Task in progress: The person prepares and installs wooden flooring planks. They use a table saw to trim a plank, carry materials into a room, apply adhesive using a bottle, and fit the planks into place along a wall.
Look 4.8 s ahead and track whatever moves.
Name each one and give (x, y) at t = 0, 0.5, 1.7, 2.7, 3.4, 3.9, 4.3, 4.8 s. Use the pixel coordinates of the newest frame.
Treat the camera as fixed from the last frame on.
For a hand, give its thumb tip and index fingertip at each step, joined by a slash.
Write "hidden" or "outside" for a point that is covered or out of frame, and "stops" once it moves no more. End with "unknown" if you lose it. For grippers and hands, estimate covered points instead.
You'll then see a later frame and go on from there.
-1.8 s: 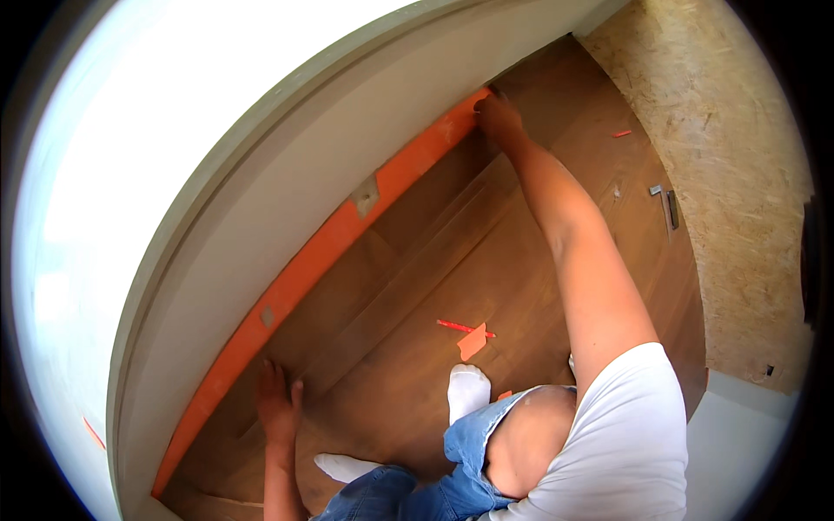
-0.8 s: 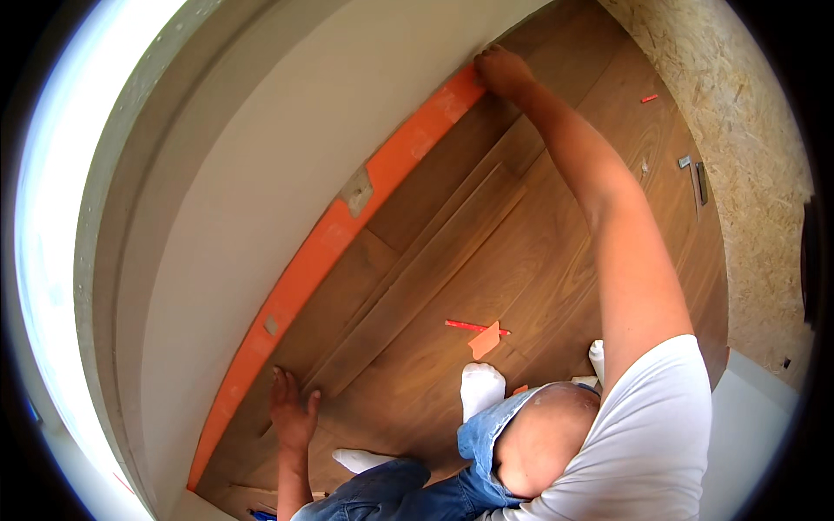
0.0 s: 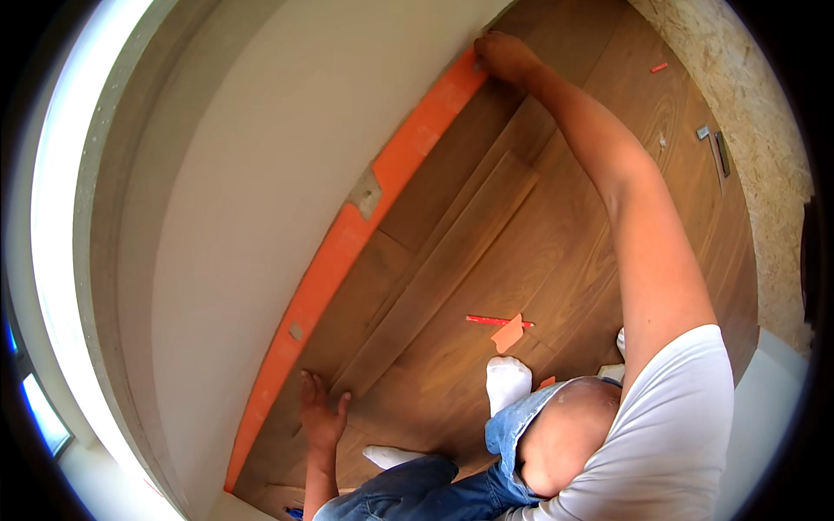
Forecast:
long wooden flooring plank: (420, 300) (420, 300) (420, 300) (420, 300) (420, 300) (411, 311) (433, 337) (433, 336)
left hand: (348, 397)/(317, 377) (350, 397)/(318, 378) (351, 399)/(316, 376) (348, 400)/(317, 375) (356, 401)/(323, 376) (355, 405)/(331, 387) (374, 421)/(356, 405) (377, 417)/(356, 398)
right hand: (480, 62)/(482, 54) (484, 40)/(489, 41) (485, 61)/(492, 59) (559, 133)/(559, 134) (553, 248)/(557, 243) (541, 149)/(544, 143) (566, 198)/(569, 190) (580, 206)/(581, 191)

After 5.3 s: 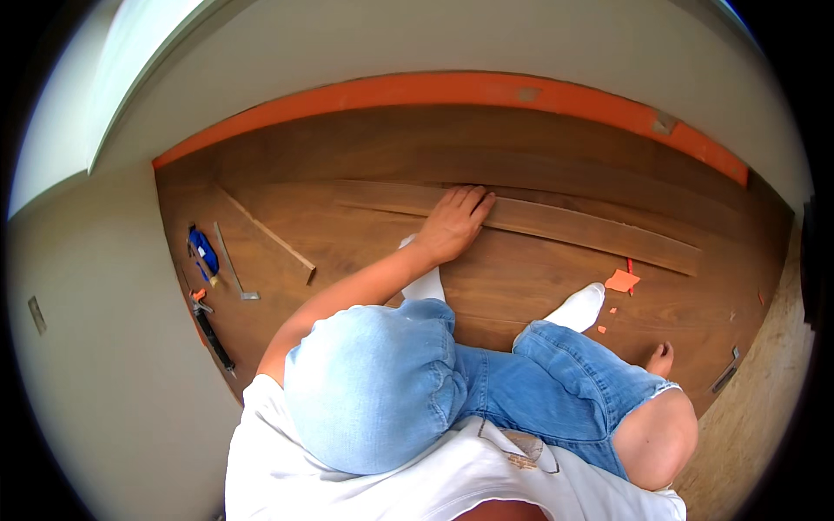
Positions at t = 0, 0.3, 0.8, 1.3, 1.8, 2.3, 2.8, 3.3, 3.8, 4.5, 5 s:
white glue bottle: (628, 385) (628, 385) (628, 385) (628, 385) (628, 385) (701, 251) (672, 150) (642, 114) (636, 111) (632, 104) (613, 116)
left hand: (477, 224)/(493, 195) (482, 222)/(496, 192) (482, 220)/(496, 193) (488, 214)/(492, 188) (429, 182)/(437, 145) (433, 184)/(442, 145) (437, 184)/(446, 144) (434, 190)/(446, 153) (430, 187)/(438, 149) (423, 181)/(442, 144) (430, 175)/(436, 146)
right hand: (661, 345)/(667, 343) (669, 321)/(674, 316) (670, 284)/(671, 279) (655, 377)/(665, 381) (611, 402)/(622, 403) (688, 285)/(713, 266) (664, 167)/(690, 133) (642, 117)/(665, 106) (639, 116)/(660, 105) (617, 102)/(643, 91) (639, 123)/(646, 106)

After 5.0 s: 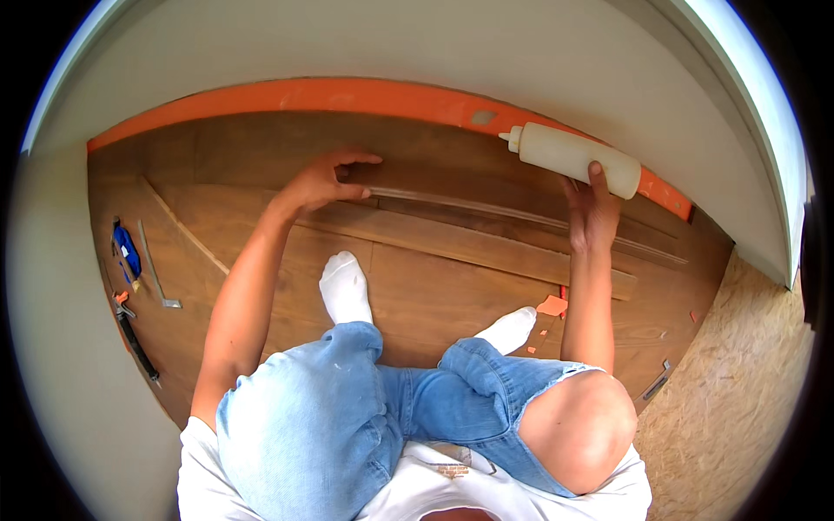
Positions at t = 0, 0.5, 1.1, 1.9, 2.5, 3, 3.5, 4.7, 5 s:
white glue bottle: (575, 158) (531, 172) (507, 187) (657, 238) (669, 244) (655, 245) (662, 250) (688, 252) (688, 245)
narrow wooden flooring plank: (528, 203) (547, 194) (526, 195) (536, 190) (539, 190) (537, 192) (536, 192) (541, 190) (541, 186)
left hand: (366, 192)/(375, 160) (383, 176)/(380, 157) (394, 182)/(390, 160) (363, 178)/(359, 156) (348, 179)/(342, 155) (349, 179)/(346, 158) (351, 180)/(346, 162) (340, 179)/(339, 163) (344, 173)/(339, 167)
right hand: (596, 162)/(603, 145) (538, 197)/(564, 161) (493, 215)/(534, 165) (671, 249)/(690, 241) (680, 253)/(690, 246) (667, 252)/(676, 248) (668, 256)/(677, 251) (695, 252)/(698, 255) (698, 252)/(702, 253)

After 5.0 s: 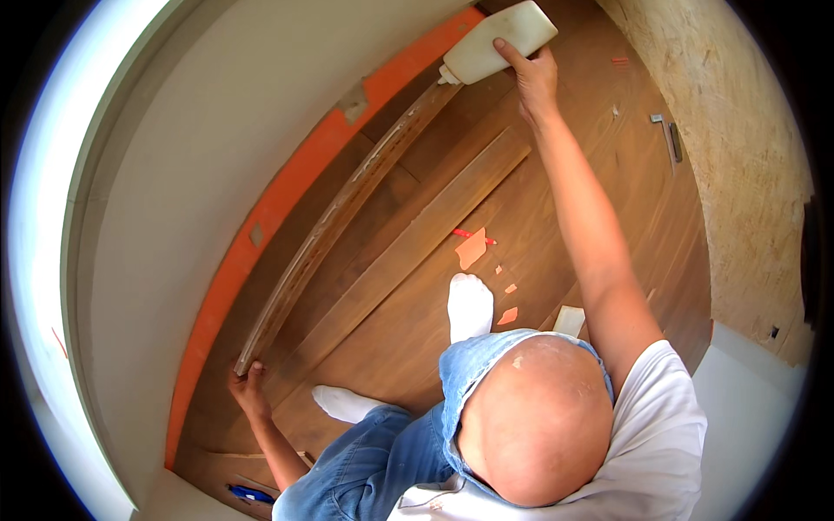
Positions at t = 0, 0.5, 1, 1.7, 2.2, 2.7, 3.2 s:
white glue bottle: (498, 43) (479, 50) (475, 49) (481, 40) (511, 16) (525, 12) (528, 18)
right hand: (500, 39)/(513, 29) (474, 47)/(485, 26) (465, 38)/(482, 14) (473, 25)/(490, 8) (503, 5)/outside outside (524, 13)/(538, 6)

